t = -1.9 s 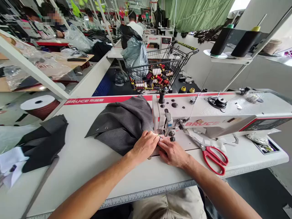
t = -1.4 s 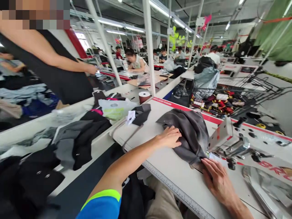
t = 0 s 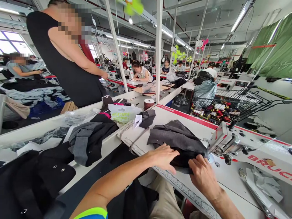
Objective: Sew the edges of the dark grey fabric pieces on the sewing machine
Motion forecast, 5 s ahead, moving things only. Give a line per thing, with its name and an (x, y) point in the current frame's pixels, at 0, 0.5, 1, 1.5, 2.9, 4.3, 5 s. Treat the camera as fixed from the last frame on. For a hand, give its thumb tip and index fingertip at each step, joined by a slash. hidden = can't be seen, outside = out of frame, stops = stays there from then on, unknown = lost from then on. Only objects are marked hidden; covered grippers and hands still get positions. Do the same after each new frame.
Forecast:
left hand: (177, 174)/(180, 156) (177, 148)/(180, 156) (195, 152)/(198, 153) (199, 150)/(199, 143) (203, 168)/(200, 167) (204, 162)/(205, 164) (205, 161)/(205, 161)
right hand: (197, 170)/(193, 172) (191, 172)/(192, 171) (200, 197)/(196, 190) (200, 190)/(198, 162) (205, 180)/(201, 181) (203, 177)/(200, 178) (203, 179)/(200, 177)

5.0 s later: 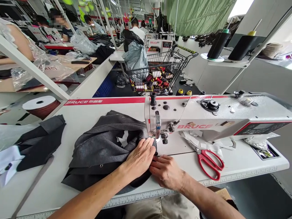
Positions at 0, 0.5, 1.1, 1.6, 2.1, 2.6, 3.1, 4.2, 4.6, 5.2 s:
dark grey fabric piece with eyelets: (109, 149) (110, 151) (116, 147) (117, 147) (117, 147) (115, 147) (113, 145) (117, 143) (120, 142) (119, 141)
left hand: (151, 153)/(153, 150) (150, 154)/(153, 154) (144, 159)/(147, 161) (146, 160)/(150, 160) (150, 160)/(157, 157) (152, 159)/(153, 162) (151, 151)/(153, 154) (152, 142)/(152, 141) (152, 141)/(151, 140) (154, 144)/(155, 142)
right hand: (155, 173)/(151, 173) (153, 171)/(151, 172) (153, 172)/(154, 174) (154, 172)/(155, 174) (155, 171)/(155, 175) (154, 171)/(156, 175) (155, 163)/(152, 165) (155, 165)/(150, 159) (155, 164)/(151, 159) (157, 162)/(152, 162)

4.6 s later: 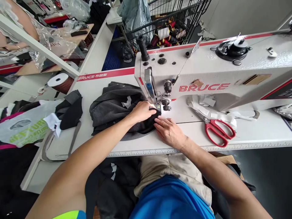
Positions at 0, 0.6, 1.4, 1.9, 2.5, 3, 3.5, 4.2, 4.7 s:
dark grey fabric piece with eyelets: (122, 109) (121, 109) (121, 110) (119, 111) (120, 110) (119, 111) (118, 110) (118, 111) (117, 113)
left hand: (155, 111)/(155, 110) (156, 113)/(158, 112) (157, 113)/(159, 112) (156, 112)/(158, 113) (155, 112)/(158, 112) (156, 113)/(159, 112) (156, 113)/(158, 114) (156, 116)/(157, 117) (155, 117)/(156, 118)
right hand: (157, 130)/(153, 126) (160, 128)/(155, 128) (158, 127)/(155, 126) (158, 127)/(154, 124) (158, 126)/(153, 123) (158, 126)/(153, 124) (157, 127)/(154, 126) (157, 127)/(156, 130) (162, 126)/(161, 128)

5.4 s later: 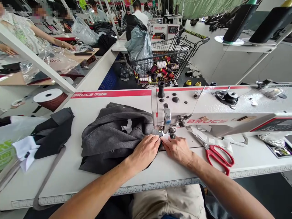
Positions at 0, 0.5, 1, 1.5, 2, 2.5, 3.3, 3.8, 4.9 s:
left hand: (156, 146)/(161, 142) (156, 143)/(161, 138) (156, 139)/(160, 137) (156, 139)/(160, 136) (156, 140)/(159, 137) (156, 144)/(155, 142) (154, 143)/(159, 139) (148, 136)/(152, 132) (155, 141)/(160, 137)
right hand: (165, 143)/(162, 139) (165, 141)/(162, 138) (166, 140)/(162, 137) (166, 141)/(161, 136) (166, 141)/(162, 135) (168, 141)/(162, 135) (161, 149)/(157, 148) (161, 149)/(161, 151) (160, 151)/(159, 152)

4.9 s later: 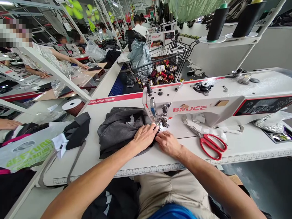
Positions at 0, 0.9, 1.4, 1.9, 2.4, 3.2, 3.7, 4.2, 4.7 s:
dark grey fabric piece with eyelets: (125, 131) (124, 131) (123, 130) (126, 131) (125, 132) (125, 135) (125, 136) (126, 137) (124, 139)
left hand: (153, 133)/(158, 130) (156, 133)/(158, 131) (156, 133)/(159, 130) (157, 134)/(158, 132) (156, 135)/(157, 133) (143, 135)/(145, 135) (150, 142)/(149, 142) (156, 143)/(159, 142) (156, 143)/(161, 138)
right hand: (158, 141)/(157, 143) (160, 140)/(157, 141) (161, 140)/(156, 141) (160, 139)/(157, 141) (161, 140)/(159, 142) (158, 152)/(156, 155) (158, 151)/(156, 153) (159, 154)/(158, 156) (158, 153)/(159, 156)

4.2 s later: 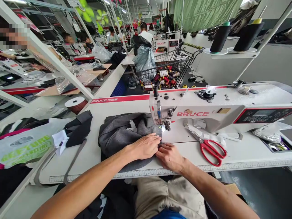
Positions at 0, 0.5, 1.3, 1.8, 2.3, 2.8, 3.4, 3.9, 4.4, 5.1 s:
dark grey fabric piece with eyelets: (129, 137) (127, 139) (124, 134) (127, 136) (130, 153) (129, 150) (130, 146) (129, 146) (129, 137) (130, 138)
left hand: (157, 146)/(160, 144) (157, 146)/(162, 141) (158, 137)/(160, 137) (145, 142)/(147, 140) (150, 147)/(150, 148) (156, 152)/(154, 153) (158, 152)/(160, 152) (159, 151)/(161, 151) (159, 141)/(160, 141) (158, 141)/(162, 137)
right hand: (160, 157)/(158, 158) (159, 156)/(160, 159) (159, 150)/(154, 148) (159, 155)/(155, 153) (154, 181)/(151, 184) (158, 170)/(152, 167) (160, 168)/(156, 169) (160, 168)/(154, 167) (159, 160)/(152, 155) (167, 164)/(153, 150)

